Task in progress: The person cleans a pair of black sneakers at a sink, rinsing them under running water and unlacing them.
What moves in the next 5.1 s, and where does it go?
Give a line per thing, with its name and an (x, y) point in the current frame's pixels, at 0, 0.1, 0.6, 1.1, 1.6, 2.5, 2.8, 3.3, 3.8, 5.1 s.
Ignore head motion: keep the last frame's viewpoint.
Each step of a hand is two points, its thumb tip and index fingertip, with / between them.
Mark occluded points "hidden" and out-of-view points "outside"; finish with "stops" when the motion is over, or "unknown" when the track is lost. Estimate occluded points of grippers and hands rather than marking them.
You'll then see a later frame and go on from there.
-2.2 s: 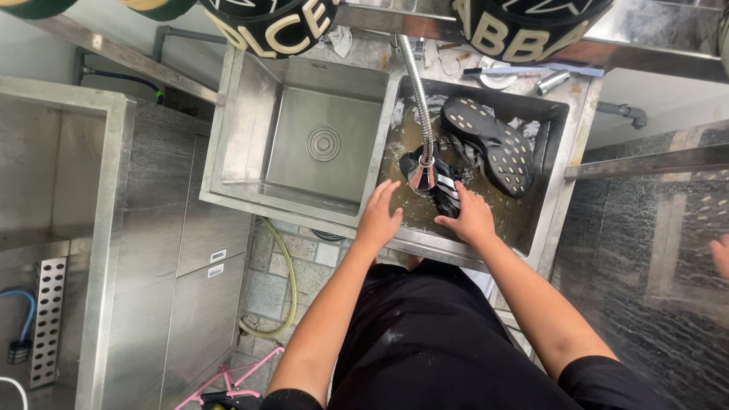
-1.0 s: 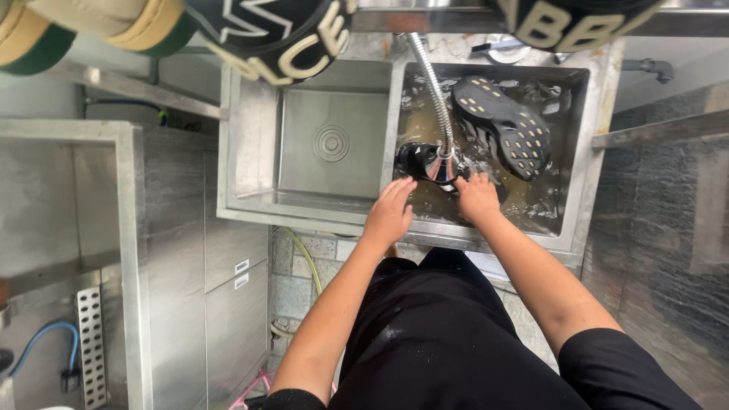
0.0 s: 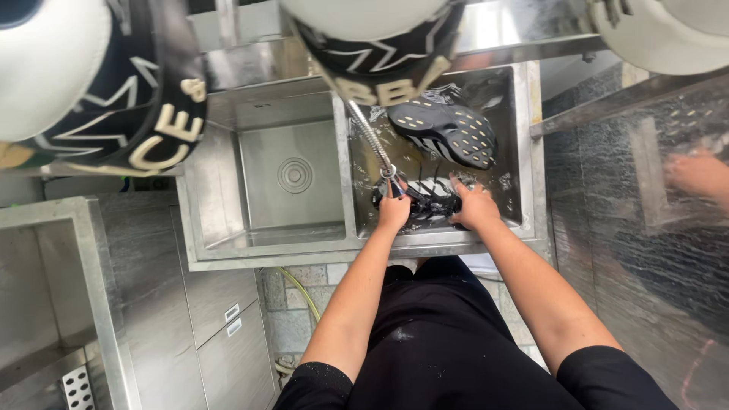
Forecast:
black sneaker with white stripes: (424, 198) (423, 200) (420, 199) (424, 198) (422, 212) (336, 239) (327, 250) (308, 244) stops
left hand: (406, 195)/(400, 180) (410, 198)/(385, 177) (412, 197)/(406, 194) (411, 198)/(391, 178) (413, 213)/(405, 209) (323, 240)/(315, 234) (316, 231)/(315, 217) (302, 236)/(306, 216) (248, 210)/(251, 204) (301, 243)/(311, 243)
right hand: (451, 224)/(451, 175) (448, 223)/(453, 177) (447, 222)/(453, 176) (447, 227)/(465, 178) (466, 214)/(468, 186) (383, 254)/(381, 228) (365, 255)/(366, 229) (323, 267)/(315, 254) (323, 265)/(321, 251) (314, 241)/(313, 228)

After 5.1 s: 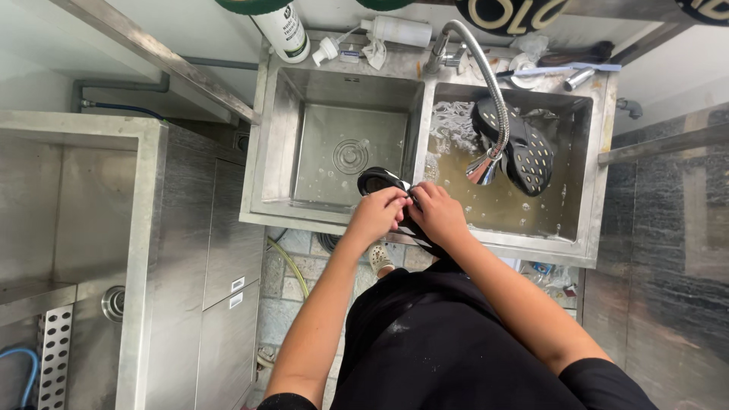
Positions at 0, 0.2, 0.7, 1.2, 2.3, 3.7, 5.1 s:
left hand: (407, 204)/(410, 207) (391, 207)/(394, 219) (420, 206)/(414, 205) (360, 186)/(358, 180) (413, 195)/(411, 194) (400, 162)/(396, 153) (419, 216)/(420, 220)
right hand: (411, 207)/(414, 194) (420, 204)/(425, 197) (429, 212)/(430, 204) (424, 213)/(418, 199) (416, 224)/(425, 220) (425, 241)/(424, 197) (423, 215)/(420, 183)

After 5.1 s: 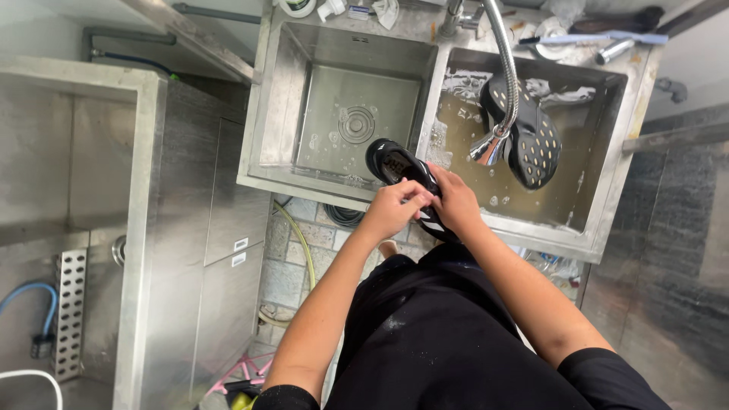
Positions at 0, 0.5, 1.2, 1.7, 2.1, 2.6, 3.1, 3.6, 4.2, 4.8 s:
black sneaker with white stripes: (413, 188) (416, 189) (409, 189) (408, 186) (403, 187) stops
left hand: (424, 197)/(426, 202) (398, 189)/(398, 200) (411, 193)/(404, 198) (382, 182)/(375, 163) (412, 201)/(405, 198) (419, 204)/(418, 202) (413, 208)/(410, 199) (418, 187)/(428, 187) (414, 190)/(421, 187) (398, 198)/(394, 195)
right hand: (431, 197)/(430, 162) (429, 196)/(429, 159) (427, 198)/(423, 163) (421, 200)/(420, 174) (420, 197)/(423, 183) (420, 201)/(419, 190) (442, 179)/(439, 179) (405, 212)/(407, 201) (437, 178)/(436, 174) (470, 160)/(462, 154)

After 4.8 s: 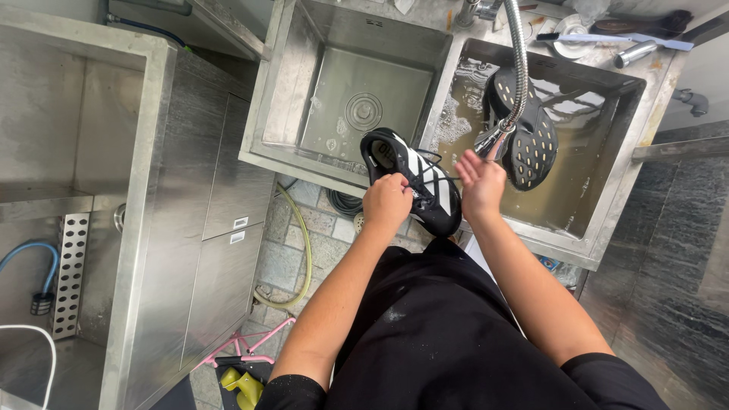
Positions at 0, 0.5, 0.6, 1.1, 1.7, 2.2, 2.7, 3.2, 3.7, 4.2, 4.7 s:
black sneaker with white stripes: (413, 181) (408, 176) (409, 178) (411, 175) (500, 182) (537, 170) (475, 195) (421, 185) (414, 180) stops
left hand: (409, 189)/(406, 185) (411, 191)/(411, 196) (414, 185)/(418, 186) (396, 181)/(405, 185) (463, 207)/(468, 211) (520, 224)/(522, 202) (478, 225)/(468, 213) (395, 206)/(405, 204) (369, 209)/(376, 219) (325, 214)/(319, 222) (386, 198)/(374, 204)
right hand: (486, 156)/(478, 149) (421, 193)/(435, 155) (421, 189)/(434, 155) (431, 186)/(450, 155) (519, 207)/(548, 169) (562, 209)/(581, 179) (502, 218)/(521, 180) (444, 197)/(451, 167) (443, 193)/(443, 165) (446, 193)/(443, 172) (445, 191)/(443, 179)

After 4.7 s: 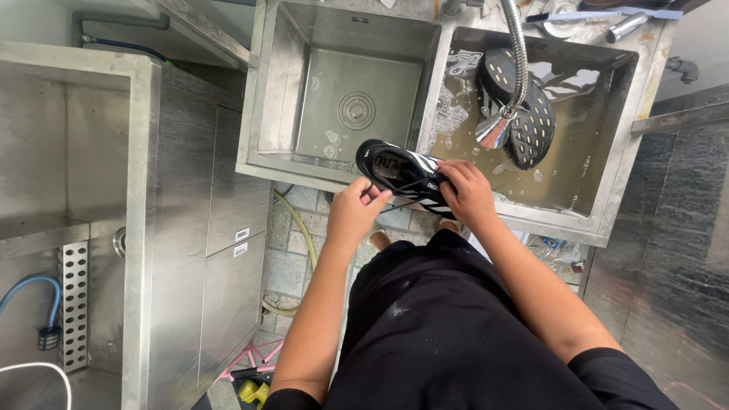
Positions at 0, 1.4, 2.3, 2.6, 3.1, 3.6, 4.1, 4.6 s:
black sneaker with white stripes: (410, 178) (418, 162) (414, 176) (413, 175) (414, 173) (409, 171) (408, 174) (406, 183)
left hand: (386, 196)/(374, 203) (437, 173)/(434, 171) (388, 180)/(389, 185) (375, 180)/(382, 181) (339, 175)/(345, 179) (424, 189)/(416, 187) (430, 199)/(421, 192) (408, 186)/(411, 187)
right hand: (444, 184)/(440, 171) (448, 180)/(458, 172) (446, 186)/(451, 153) (445, 186)/(446, 162) (446, 184)/(443, 164) (438, 185)/(437, 179) (445, 184)/(436, 173) (437, 190)/(434, 181)

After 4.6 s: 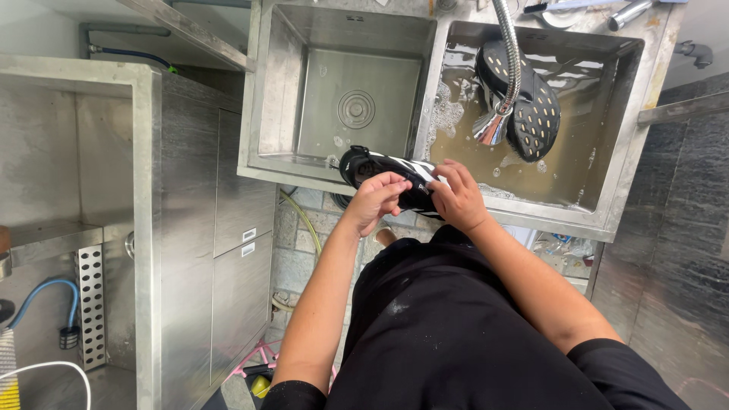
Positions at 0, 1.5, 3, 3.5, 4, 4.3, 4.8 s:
left hand: (404, 186)/(407, 186) (424, 179)/(418, 178) (408, 183)/(391, 176) (408, 183)/(415, 183) (414, 186)/(417, 188) (411, 186)/(414, 184) (438, 206)/(428, 202)
right hand: (434, 189)/(429, 180) (420, 200)/(426, 191) (435, 177)/(441, 170) (435, 193)/(432, 187) (434, 198)/(433, 187) (449, 179)/(451, 172) (443, 178)/(438, 166)

